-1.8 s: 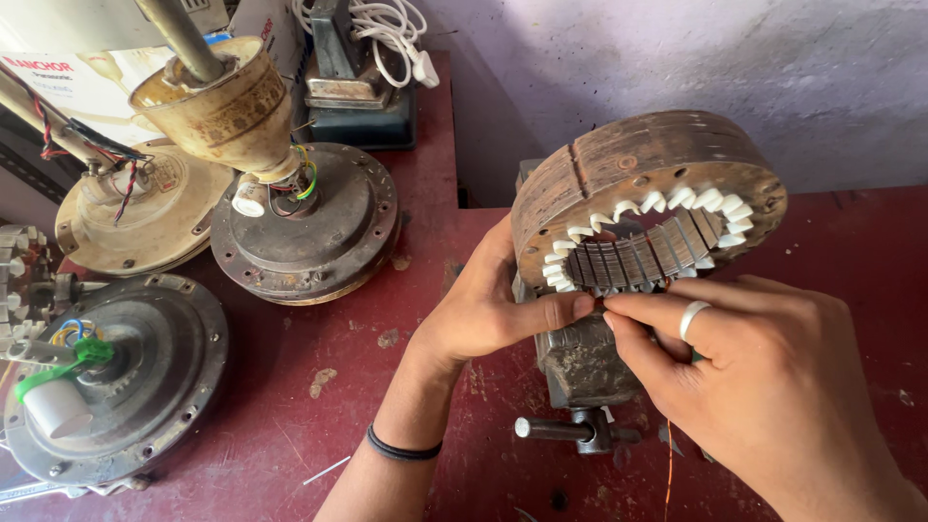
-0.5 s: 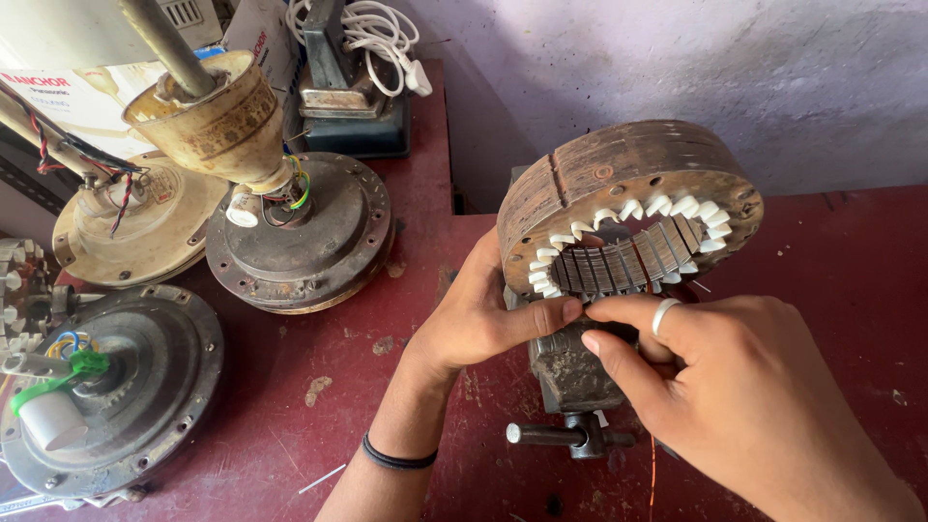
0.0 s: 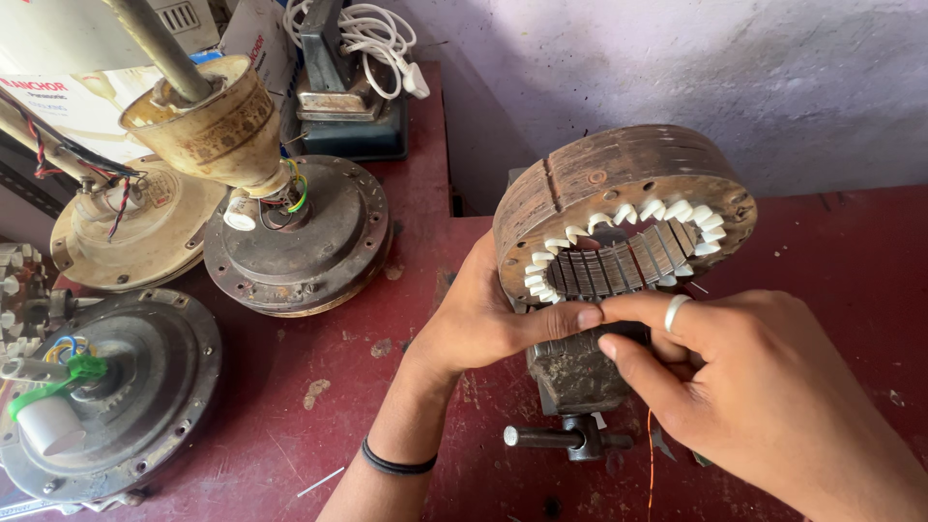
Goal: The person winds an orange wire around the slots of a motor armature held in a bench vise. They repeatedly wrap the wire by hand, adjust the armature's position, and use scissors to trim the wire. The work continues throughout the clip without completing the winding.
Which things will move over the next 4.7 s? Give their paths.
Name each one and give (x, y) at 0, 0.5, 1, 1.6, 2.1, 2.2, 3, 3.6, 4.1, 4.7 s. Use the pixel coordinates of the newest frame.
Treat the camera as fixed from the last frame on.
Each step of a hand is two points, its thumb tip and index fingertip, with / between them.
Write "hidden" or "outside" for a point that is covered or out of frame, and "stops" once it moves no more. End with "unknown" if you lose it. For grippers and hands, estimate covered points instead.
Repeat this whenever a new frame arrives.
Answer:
thin orange copper wire: (651, 435) (666, 406) (657, 395) (666, 390) (659, 388) (658, 386) (666, 385) (655, 387) (667, 385) (675, 397)
left hand: (590, 320)/(583, 229) (587, 322)/(578, 223) (595, 319)/(577, 195) (584, 326)/(576, 214) (575, 320)/(556, 191) (580, 326)/(568, 207) (574, 325)/(567, 219) (583, 329)/(576, 229) (589, 319)/(579, 225) (470, 369)/(459, 277)
right hand: (608, 353)/(608, 320) (635, 329)/(638, 310) (702, 292)/(751, 165) (644, 306)/(631, 232) (651, 313)/(633, 220) (643, 309)/(633, 214) (647, 319)/(625, 248) (654, 313)/(623, 254) (651, 306)/(628, 243) (762, 286)/(663, 229)

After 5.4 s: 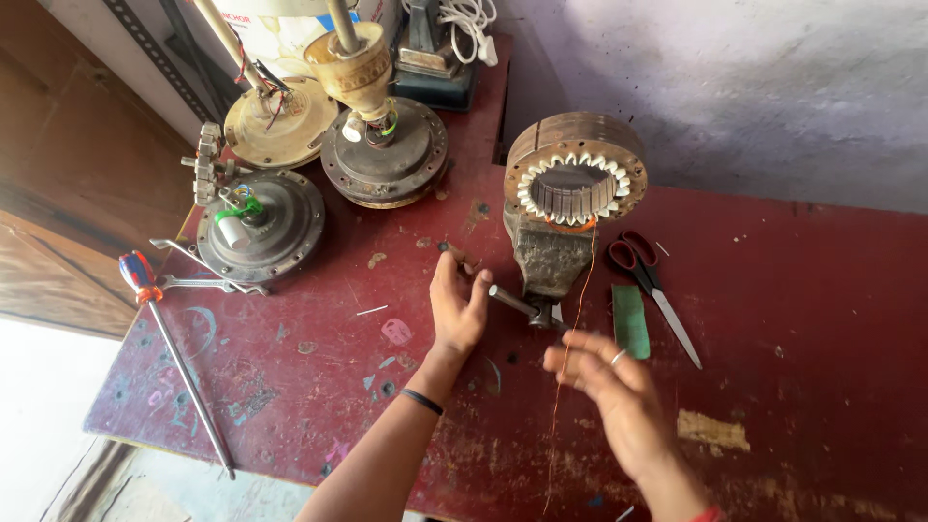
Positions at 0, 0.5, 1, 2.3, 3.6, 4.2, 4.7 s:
thin orange copper wire: (574, 331) (572, 376) (569, 342) (576, 294) (571, 277) (540, 307) (547, 295)
left hand: (485, 271)/(471, 265) (528, 402)/(534, 372) outside (523, 214)/(455, 157) (542, 234)/(516, 180) (540, 235)/(515, 184) (534, 227)/(525, 189)
right hand: (585, 355)/(565, 338) (575, 438)/(559, 426) (597, 379)/(578, 375) (594, 235)/(603, 223) (578, 285)/(577, 286) (592, 342)/(618, 313) (561, 223)/(598, 164)

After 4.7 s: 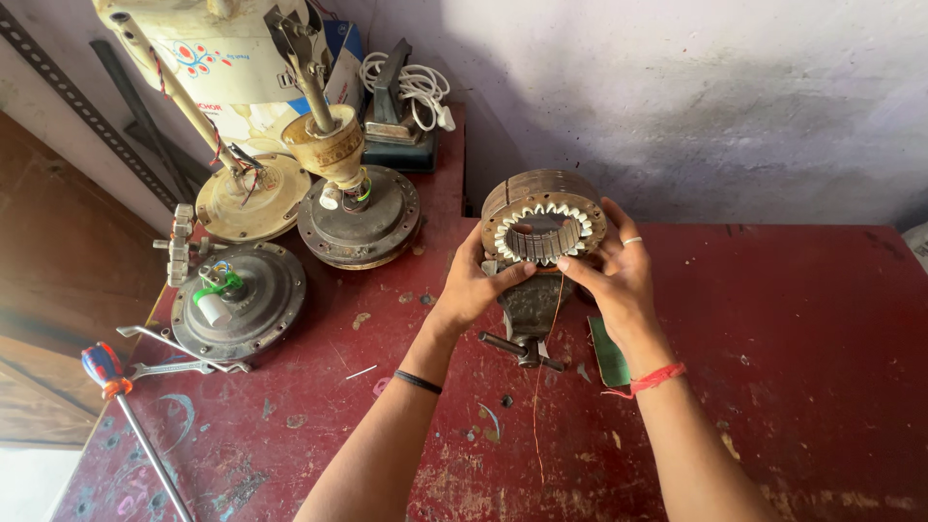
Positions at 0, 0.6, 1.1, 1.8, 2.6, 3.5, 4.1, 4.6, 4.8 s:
thin orange copper wire: (548, 336) (564, 331) (553, 338) (551, 327) (551, 323) (556, 320) (550, 318) (562, 320) (564, 320)
left hand: (535, 269)/(524, 227) (537, 276)/(528, 233) (538, 275)/(526, 231) (508, 179)/(528, 201) (512, 183)/(541, 202) (512, 191)/(539, 202) (513, 189)/(541, 203) (512, 192)/(542, 207) (507, 194)/(542, 213)
right hand: (562, 264)/(599, 201) (570, 293)/(583, 281) (563, 281)/(570, 281) (563, 280)/(565, 287) (558, 276)/(562, 290) (569, 274)/(569, 287) (563, 266)/(562, 278) (576, 272)/(578, 286) (573, 282)/(578, 294)

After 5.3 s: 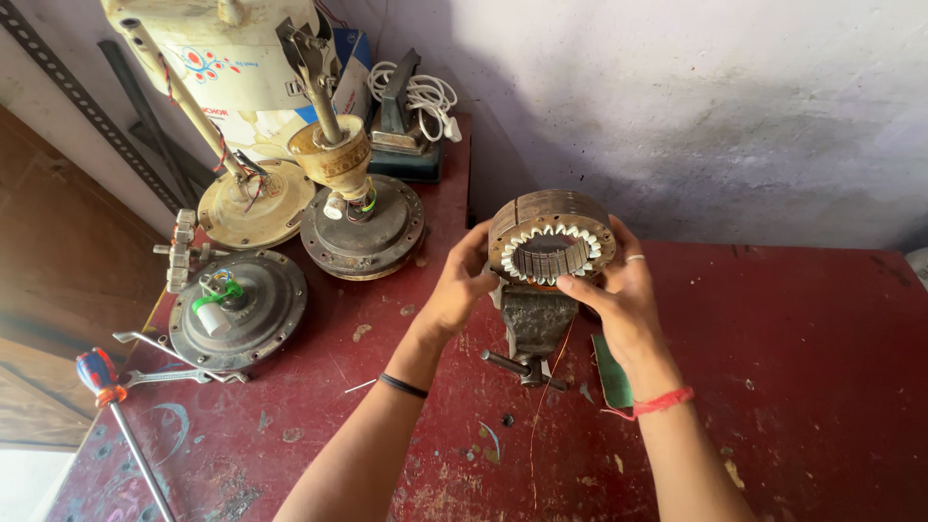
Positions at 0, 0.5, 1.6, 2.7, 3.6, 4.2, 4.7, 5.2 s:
thin orange copper wire: (563, 345) (566, 347) (567, 382) (570, 386) (569, 290) (568, 287) (534, 292) (536, 305)
left hand: (500, 284)/(512, 223) (539, 288)/(533, 250) (538, 295)/(529, 252) (576, 382)/(585, 349) (431, 223)/(477, 236) (511, 187)/(553, 225) (502, 196)/(542, 227) (496, 207)/(533, 220)
right hand: (562, 286)/(601, 220) (567, 290)/(578, 239) (561, 481)/(561, 485) (558, 520)/(554, 521) (570, 279)/(577, 287) (557, 284)/(566, 277) (526, 305)/(534, 297) (549, 299)/(558, 294)

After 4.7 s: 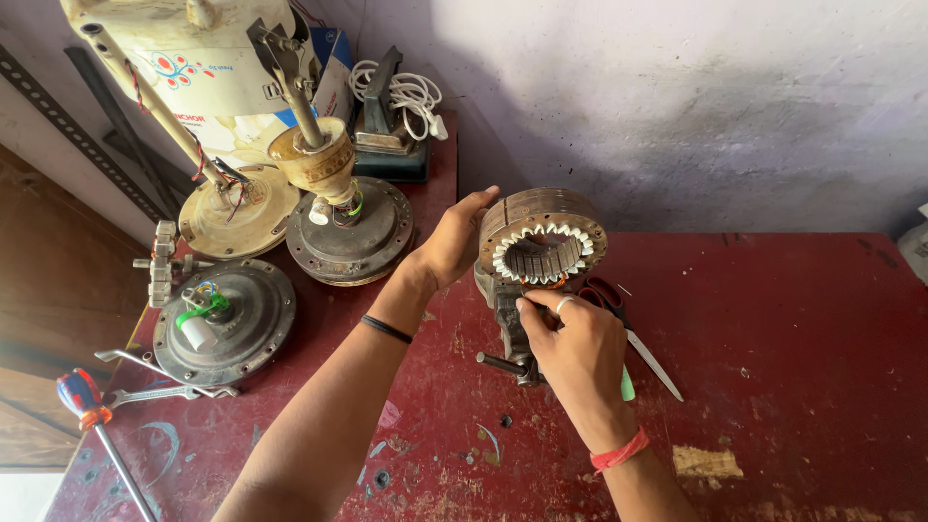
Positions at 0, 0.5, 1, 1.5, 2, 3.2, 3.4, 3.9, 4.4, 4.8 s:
thin orange copper wire: (531, 289) (534, 301) (562, 284) (567, 294) (572, 311) (559, 279) (574, 290) (573, 322) (573, 329) (564, 276)
left hand: (494, 190)/(537, 221) (488, 202)/(526, 214) (507, 183)/(540, 210) (540, 222)/(543, 218) (533, 215)/(542, 216) (539, 288)/(520, 214) (539, 289)/(521, 217) (539, 292)/(525, 228) (539, 290)/(529, 241) (534, 290)/(526, 239)
right hand: (524, 302)/(531, 293) (547, 294)/(556, 289) (567, 292)/(572, 292) (562, 309)/(565, 313) (568, 335)/(573, 335) (563, 288)/(595, 249) (576, 304)/(581, 300) (572, 329)/(573, 329) (576, 281)/(608, 209) (549, 288)/(561, 231)

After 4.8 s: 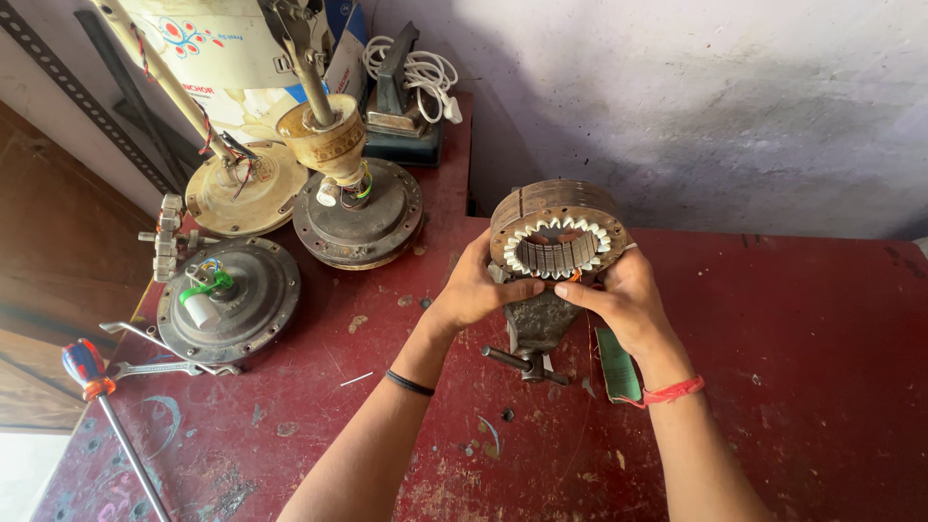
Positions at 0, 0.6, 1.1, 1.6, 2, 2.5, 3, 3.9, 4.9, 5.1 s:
thin orange copper wire: (574, 278) (584, 296) (584, 371) (569, 405) (568, 387) (573, 396) (576, 381) (570, 319) (569, 294) (573, 284)
left hand: (542, 291)/(537, 237) (540, 288)/(533, 242) (539, 290)/(533, 240) (539, 293)/(535, 240) (539, 291)/(532, 242) (540, 295)/(532, 244) (507, 347)/(527, 325) (569, 352)/(565, 335) (536, 294)/(526, 295) (452, 263)/(465, 264)
right hand: (557, 290)/(573, 230) (591, 314)/(598, 295) (602, 501)/(600, 502) (613, 387)/(621, 365) (578, 315)/(581, 312) outside (581, 379)/(592, 357) (619, 325)/(614, 309) (591, 305)/(593, 291) (593, 285)/(597, 274)

